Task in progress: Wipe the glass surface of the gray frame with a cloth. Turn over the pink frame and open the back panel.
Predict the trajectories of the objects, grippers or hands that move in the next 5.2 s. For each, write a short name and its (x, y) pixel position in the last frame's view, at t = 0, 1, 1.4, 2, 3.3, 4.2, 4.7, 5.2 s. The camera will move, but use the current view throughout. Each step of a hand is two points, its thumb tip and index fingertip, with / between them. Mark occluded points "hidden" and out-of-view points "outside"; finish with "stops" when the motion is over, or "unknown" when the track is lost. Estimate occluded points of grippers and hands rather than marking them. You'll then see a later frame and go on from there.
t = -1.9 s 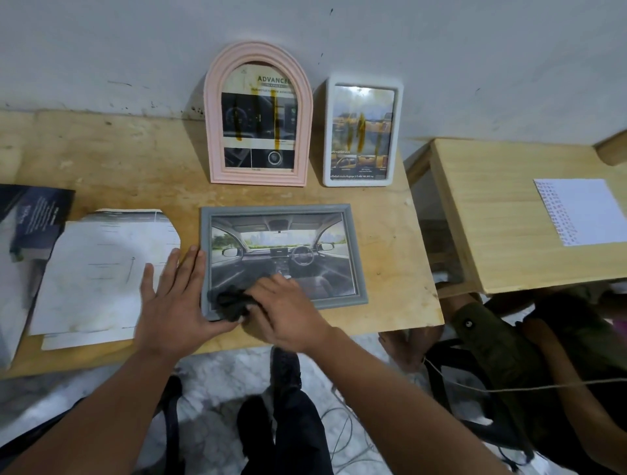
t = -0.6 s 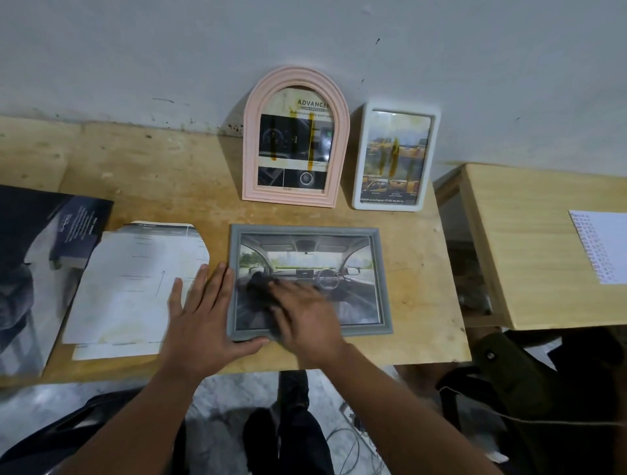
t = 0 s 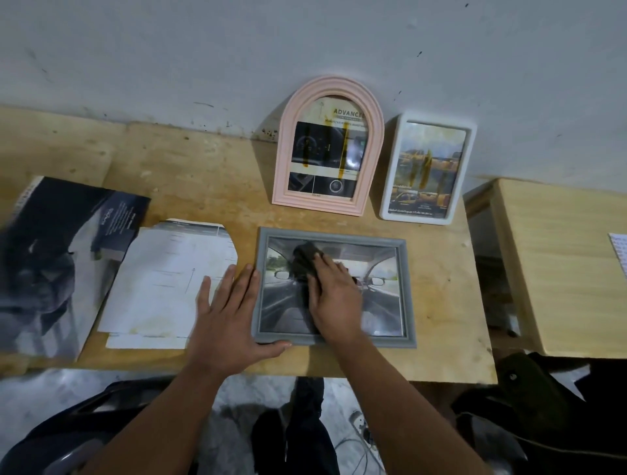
gray rectangular picture frame: (334, 288) (329, 288) (333, 288) (336, 288) (276, 269) (175, 113) stops
black cloth: (307, 261) (357, 299) (436, 312) (440, 311) stops
left hand: (289, 344)/(254, 275) (288, 345)/(251, 275) (291, 342)/(253, 272) (298, 338)/(257, 265) (192, 269)/(180, 264) (98, 99)/(95, 104) (210, 134)/(190, 108) (306, 168)/(274, 143)
right hand: (313, 278)/(314, 258) (373, 290)/(359, 289) (442, 326)/(462, 296) (439, 345)/(438, 335) (356, 262)/(363, 253) (230, 120)/(241, 115) (297, 146)/(312, 127) (350, 154)/(369, 143)

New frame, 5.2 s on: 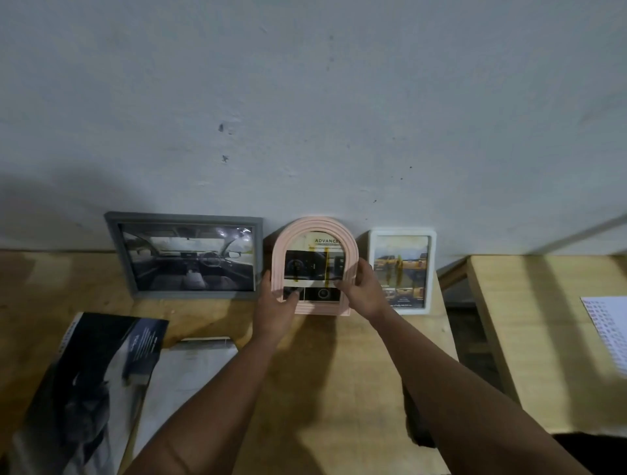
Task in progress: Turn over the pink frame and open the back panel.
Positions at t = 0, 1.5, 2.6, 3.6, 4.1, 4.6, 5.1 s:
pink arched picture frame: (315, 266) (322, 372) (331, 402) (323, 388) stops
brown arched back panel: hidden (317, 363) (322, 366) (312, 295) stops
arched brochure with white truck and dashboard pictures: (315, 266) hidden (325, 433) (322, 391) (322, 392) (322, 394) (235, 376)
left hand: (298, 291)/(271, 270) (292, 409)/(281, 377) (279, 391)/(267, 376) (286, 407)/(283, 397) (286, 419)/(271, 404) (288, 420)/(280, 429) (206, 420)/(195, 408)
right hand: (333, 280)/(349, 260) (367, 382)/(371, 369) (378, 373)/(376, 358) (355, 378)/(358, 346) (346, 423)/(362, 366) (373, 401)/(361, 370) (288, 357)/(280, 344)

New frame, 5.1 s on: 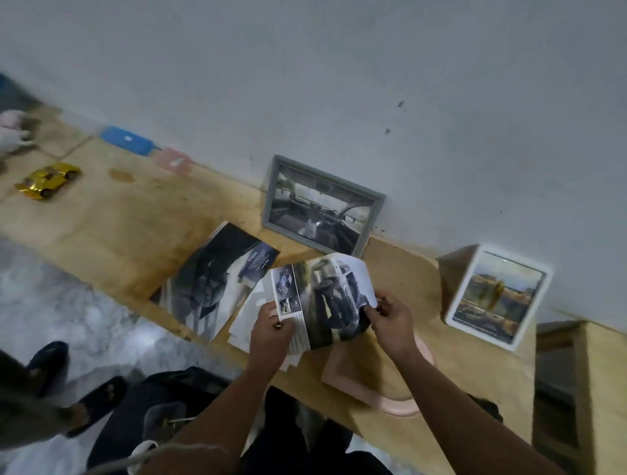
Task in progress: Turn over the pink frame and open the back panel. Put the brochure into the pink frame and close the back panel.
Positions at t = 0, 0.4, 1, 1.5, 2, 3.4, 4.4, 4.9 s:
brown arched back panel: (404, 284) (404, 284) (404, 284) (404, 284) (404, 284) (397, 278) (423, 325) (386, 356)
arched brochure with white truck and dashboard pictures: (322, 302) (222, 282) (200, 286) stops
arched brochure with dark pickup picture and white back: (253, 318) (253, 318) (269, 312) (276, 313) (391, 357) (378, 357) (374, 371) hidden
left hand: (290, 322)/(287, 310) (200, 310)/(202, 309) (207, 326)/(206, 305) (215, 326)/(215, 305) (327, 331)/(324, 315) (344, 354)/(346, 329) (339, 349)/(338, 330) (338, 353)/(340, 337)
right hand: (366, 309)/(365, 295) (258, 264)/(262, 259) (274, 309)/(293, 271) (304, 287)/(300, 283) (433, 360)/(435, 358) (421, 309)/(427, 324) (466, 360)/(479, 346) (420, 392)/(446, 369)

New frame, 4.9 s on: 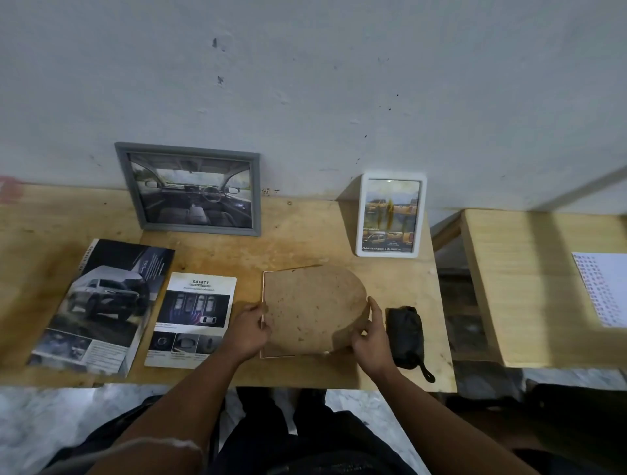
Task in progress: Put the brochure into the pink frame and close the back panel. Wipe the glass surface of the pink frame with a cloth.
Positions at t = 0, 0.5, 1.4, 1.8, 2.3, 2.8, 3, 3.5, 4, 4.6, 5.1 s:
black cloth: (405, 337) (405, 337) (405, 337) (405, 337) (405, 337) (405, 337) (405, 339) (403, 321) (322, 290) (273, 279) (287, 267)
pink arched picture frame: (313, 313) (311, 313) (308, 313) (309, 313) (313, 316) (316, 256) (302, 281) (302, 297) (300, 295) stops
arched brochure with dark pickup picture and white back: hidden hidden hidden hidden hidden (318, 257) (303, 279) (301, 296) (298, 294) stops
left hand: (268, 327)/(268, 310) (267, 326)/(264, 307) (281, 344)/(277, 285) (288, 331)/(280, 283) (292, 369)/(290, 315) (291, 269)/(286, 269) (280, 281)/(277, 285) (280, 317)/(266, 309) (289, 330)/(258, 293) (290, 342)/(256, 292) (289, 343)/(259, 292)
right hand: (349, 329)/(367, 299) (345, 334)/(365, 302) (340, 342)/(336, 297) (336, 328)/(337, 293) (363, 310)/(366, 308) (395, 279)/(400, 279) (396, 321)/(419, 316) (403, 317)/(397, 315) (322, 285)/(317, 287) (278, 286)/(283, 281) (289, 271)/(284, 265)

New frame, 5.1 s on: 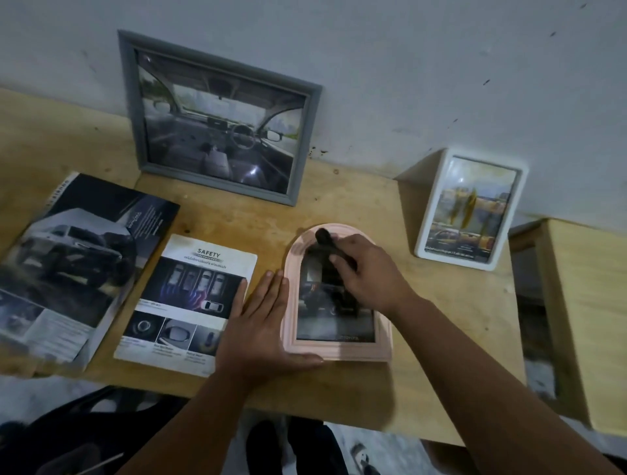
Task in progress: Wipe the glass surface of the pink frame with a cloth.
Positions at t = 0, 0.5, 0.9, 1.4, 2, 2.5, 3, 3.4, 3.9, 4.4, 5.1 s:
black cloth: (333, 251) (326, 297) (327, 308) (334, 291) (355, 295) (353, 285) (349, 264) (353, 274) (337, 327) (331, 277) (316, 297)
right hand: (335, 257)/(327, 248) (338, 298)/(325, 287) (343, 328)/(334, 320) (345, 303)/(339, 293) (365, 306)/(362, 301) (360, 295)/(360, 291) (353, 281)/(352, 272) (364, 283)/(358, 264) (346, 356)/(342, 341) (341, 299)/(336, 282) (325, 325)/(318, 300)

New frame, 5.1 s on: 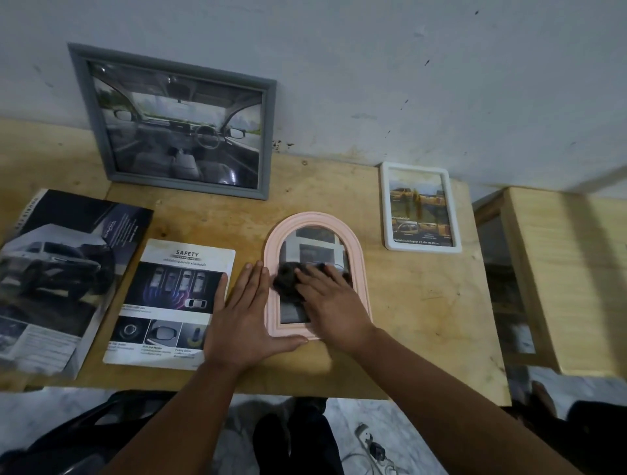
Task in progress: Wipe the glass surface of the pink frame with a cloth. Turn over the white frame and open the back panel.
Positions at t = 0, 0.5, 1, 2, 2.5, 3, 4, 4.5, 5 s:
black cloth: (290, 280) (288, 312) (441, 309) (447, 327) stops
pink arched picture frame: (316, 277) (314, 276) (316, 277) (319, 253) (344, 151) (339, 149) stops
white rectangular picture frame: (419, 208) (419, 208) (419, 208) (419, 208) (419, 208) (416, 206) (413, 249) (344, 258) (320, 297)
arched brochure with dark pickup picture and white back: (315, 274) (314, 273) (316, 276) (320, 251) (344, 151) (339, 149) stops
left hand: (303, 338)/(264, 272) (301, 337)/(263, 272) (303, 321)/(264, 262) (302, 236)/(289, 243) (324, 159)/(293, 143) (379, 208)/(372, 184) (412, 247)/(412, 245) (343, 286)/(361, 263) (292, 351)/(321, 324)
right hand: (307, 309)/(298, 286) (302, 322)/(292, 311) (451, 302)/(440, 294) (348, 271)/(354, 264) (376, 171)/(388, 162) (436, 189)/(439, 186) (465, 273)/(459, 259) (442, 236)/(425, 251) (405, 286)/(403, 296)

